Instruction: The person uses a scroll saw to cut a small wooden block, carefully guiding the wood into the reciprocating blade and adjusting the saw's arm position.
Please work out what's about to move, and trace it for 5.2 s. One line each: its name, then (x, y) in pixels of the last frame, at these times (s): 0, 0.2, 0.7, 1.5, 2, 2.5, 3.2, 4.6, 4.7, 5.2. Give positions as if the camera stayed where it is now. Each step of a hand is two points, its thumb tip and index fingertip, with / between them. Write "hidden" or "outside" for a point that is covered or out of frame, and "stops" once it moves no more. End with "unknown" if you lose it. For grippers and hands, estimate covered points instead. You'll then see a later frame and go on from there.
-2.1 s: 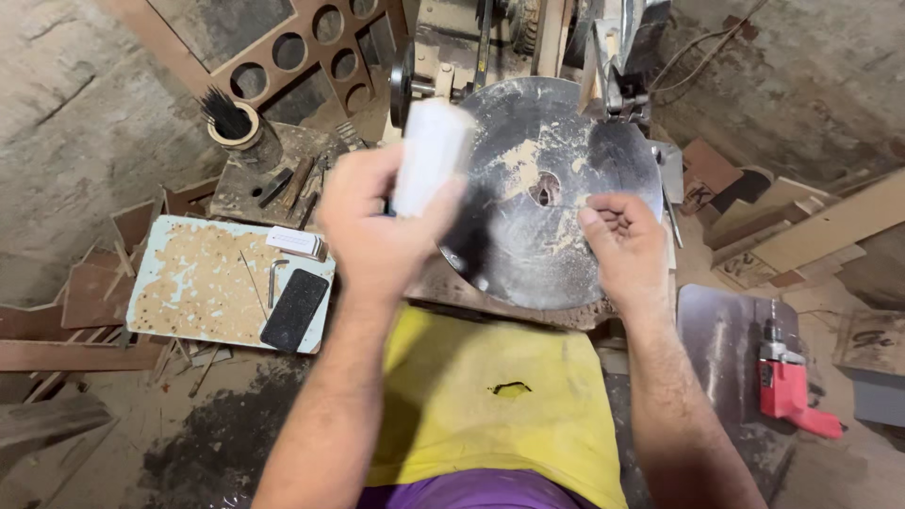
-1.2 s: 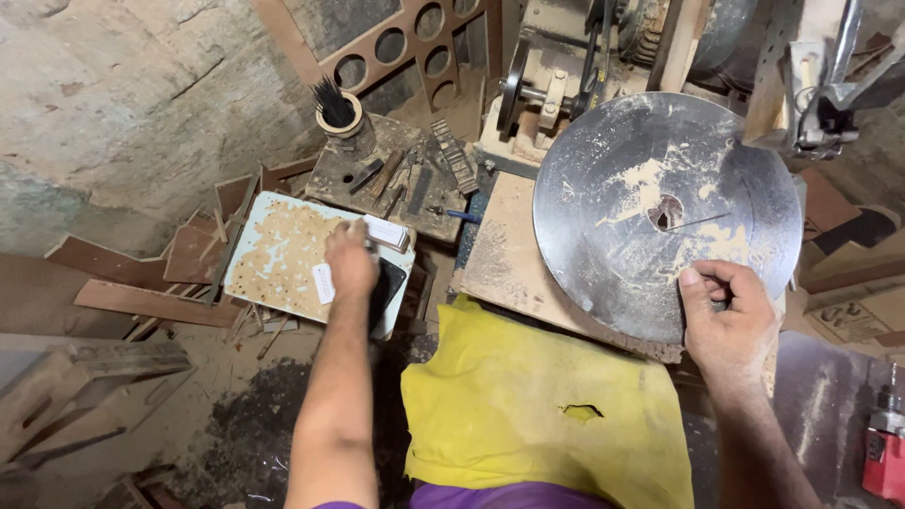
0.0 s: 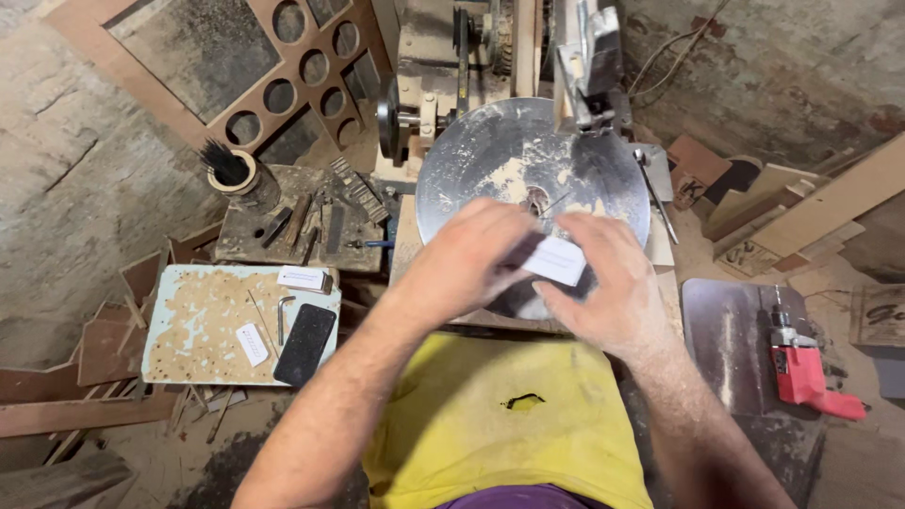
small wooden block with white paper pattern: (553, 260) (591, 223) (592, 210) (591, 204) (586, 206) (556, 220) (542, 239) (536, 232) (534, 235) (526, 234)
scroll saw upper arm with metal blade clamp: (591, 78) (591, 78) (591, 78) (591, 78) (591, 78) (591, 78) (571, 78) (557, 81) (551, 89) (515, 85)
left hand: (525, 272)/(536, 222) (542, 240)/(542, 178) (560, 204)/(555, 198) (567, 194)/(558, 194) (566, 194)/(558, 194) (520, 200)/(525, 174) (555, 204)/(548, 167) (535, 184)/(535, 174) (538, 184)/(537, 174) (549, 251)/(494, 209)
right hand: (547, 284)/(567, 223) (574, 251)/(601, 196) (609, 218)/(580, 207) (609, 214)/(586, 197) (590, 224)/(605, 188) (550, 238)/(571, 205) (610, 33)/(606, 41) (551, 93)/(593, 27) (533, 106)/(607, 60) (566, 58)/(569, 68)

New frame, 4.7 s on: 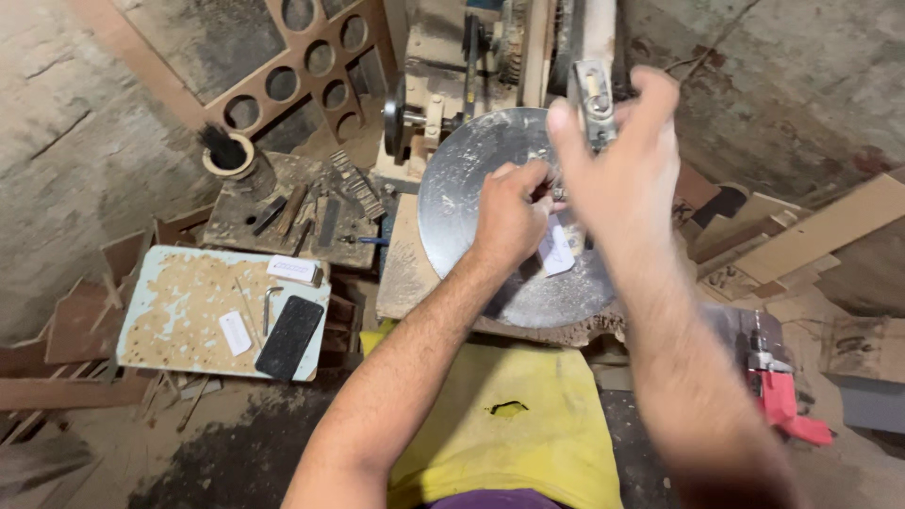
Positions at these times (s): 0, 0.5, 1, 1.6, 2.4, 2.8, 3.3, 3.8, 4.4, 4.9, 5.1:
small wooden block with white paper pattern: (554, 246) (550, 247) (538, 234) (532, 233) (531, 227) (533, 227) (534, 225) stops
scroll saw upper arm with metal blade clamp: (595, 102) (581, 97) (592, 127) (613, 135) stops
left hand: (554, 194)/(555, 183) (561, 263)/(508, 215) (539, 267)/(517, 224) (532, 258)/(516, 225) (529, 254)/(517, 223) (528, 252)/(519, 222) (529, 250)/(521, 220) stops
right hand: (562, 116)/(644, 77) (611, 72)/(612, 81) outside/(630, 22) (646, 278)/(658, 243) (556, 247)/(567, 205) (542, 246)/(547, 192) (542, 241)/(549, 196) (543, 243)/(555, 190) (542, 240)/(544, 198) (541, 237)/(556, 185) (539, 238)/(537, 196)

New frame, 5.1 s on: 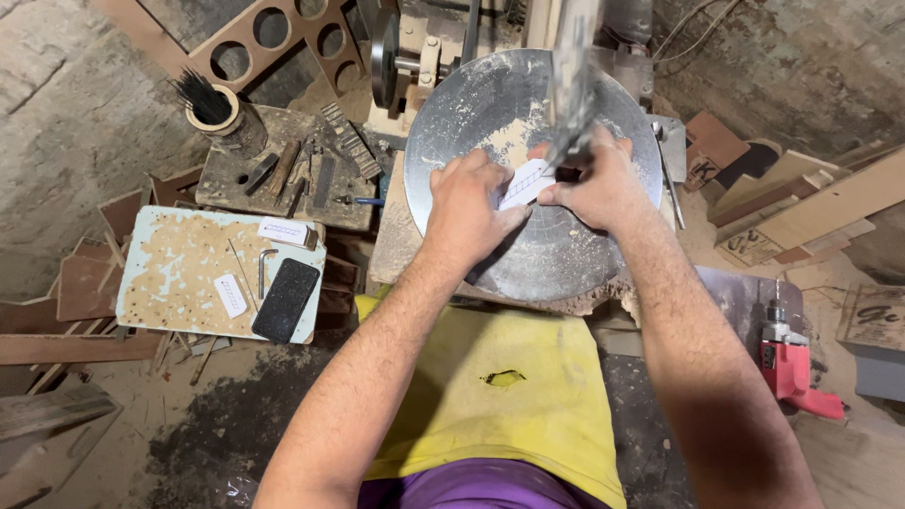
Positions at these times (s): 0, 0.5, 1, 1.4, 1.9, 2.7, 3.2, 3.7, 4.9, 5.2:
small wooden block with white paper pattern: (526, 185) (528, 197) (535, 198) (540, 200) (541, 201) (541, 200) (536, 197) (537, 197) (539, 191) (538, 190)
left hand: (523, 215)/(511, 182) (525, 228)/(511, 199) (546, 230)/(521, 214) (560, 241)/(527, 214) (563, 243)/(529, 215) (565, 239)/(532, 214) (559, 238)/(526, 213) (557, 241)/(525, 211) (563, 233)/(530, 209) (562, 233)/(527, 204)
right hand: (533, 206)/(532, 158) (538, 212)/(561, 156) (554, 181)/(563, 170) (551, 177)/(560, 167) (553, 178)/(567, 162) (555, 177)/(574, 163) (553, 179)/(554, 167) (549, 178)/(570, 156) (553, 176)/(565, 151) (548, 171)/(555, 158)

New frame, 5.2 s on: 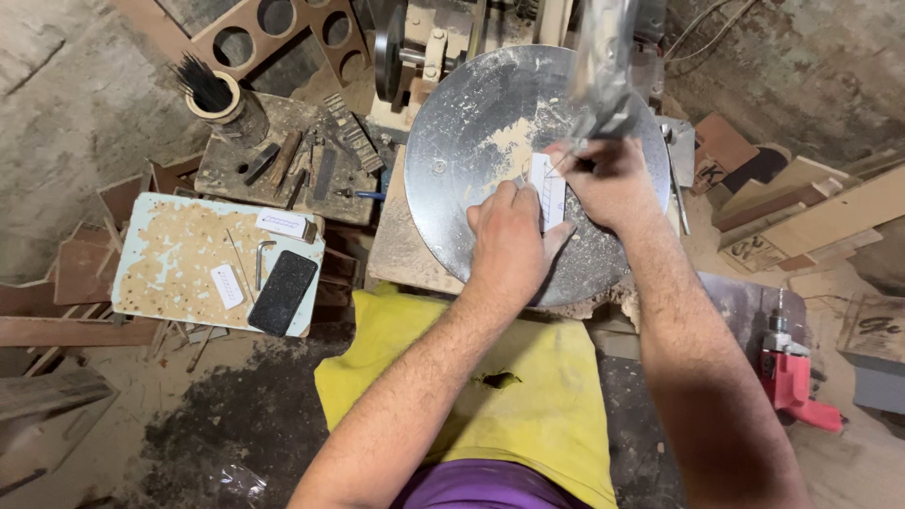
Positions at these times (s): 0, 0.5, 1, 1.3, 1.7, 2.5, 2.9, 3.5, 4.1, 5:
small wooden block with white paper pattern: (547, 188) (548, 185) (547, 183) (548, 181) (547, 179) (550, 173) (550, 170) stops
left hand: (571, 233)/(536, 202) (567, 231)/(535, 202) (569, 228)/(534, 201) (569, 227)/(534, 200) (571, 222)/(536, 199) (569, 218)/(536, 191) (570, 213)/(538, 188) (579, 214)/(536, 191) (566, 210)/(534, 204) (564, 207)/(531, 195)
right hand: (558, 170)/(566, 156) (563, 166)/(577, 154) (558, 155)/(560, 151) (566, 163)/(574, 157) (562, 162)/(564, 148) (559, 152)/(560, 135) (564, 143)/(570, 129) (552, 140)/(565, 113) (545, 155)/(552, 122) (590, 109)/(572, 103)

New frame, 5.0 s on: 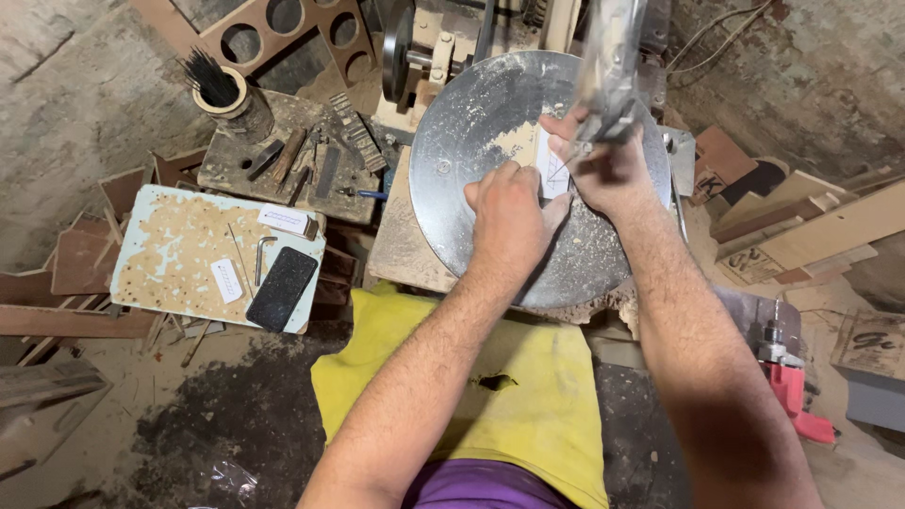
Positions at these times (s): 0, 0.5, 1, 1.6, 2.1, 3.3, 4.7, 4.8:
small wooden block with white paper pattern: (553, 164) (555, 162) (551, 161) (557, 163) (560, 175) (567, 177) (553, 166) (549, 164)
left hand: (569, 205)/(537, 192) (569, 199)/(538, 187) (567, 201)/(538, 190) (565, 203)/(543, 187) (559, 210)/(545, 187) (554, 212)/(555, 182) (567, 205)/(533, 186) (566, 205)/(533, 188)
right hand: (596, 110)/(579, 104) (555, 143)/(558, 111) (553, 150)/(552, 112) (571, 156)/(576, 122) (585, 161)/(592, 145) (604, 182)/(605, 176) (564, 145)/(568, 121) (567, 126)/(567, 103)

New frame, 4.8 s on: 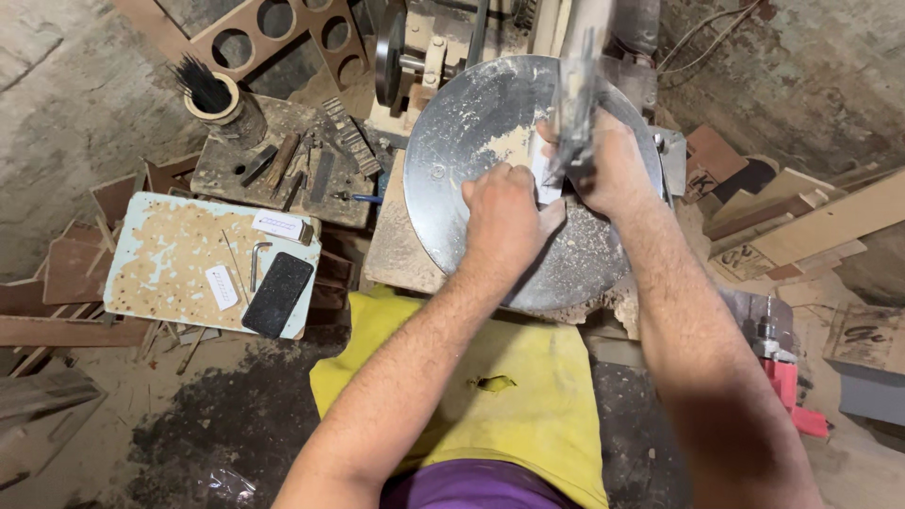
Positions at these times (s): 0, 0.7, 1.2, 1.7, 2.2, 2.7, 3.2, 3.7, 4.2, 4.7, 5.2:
small wooden block with white paper pattern: (544, 170) (546, 173) (548, 175) (552, 177) (550, 191) (555, 189) (552, 186) (555, 184) (550, 187) (549, 176) (544, 180)
left hand: (562, 210)/(528, 193) (561, 213)/(526, 196) (558, 216)/(529, 202) (554, 217)/(530, 196) (536, 219)/(536, 188) (537, 218)/(541, 189) (540, 214)/(542, 188) (549, 216)/(537, 186) (551, 212)/(530, 197) stops
right hand: (561, 131)/(561, 109) (550, 156)/(553, 128) (556, 167)/(560, 153) (571, 169)/(577, 156) (577, 184)/(583, 183) (568, 209)/(580, 182) (571, 202)/(588, 178) (570, 201)/(584, 179) (565, 199)/(571, 173) (567, 192)/(550, 137) (564, 201)/(537, 149)

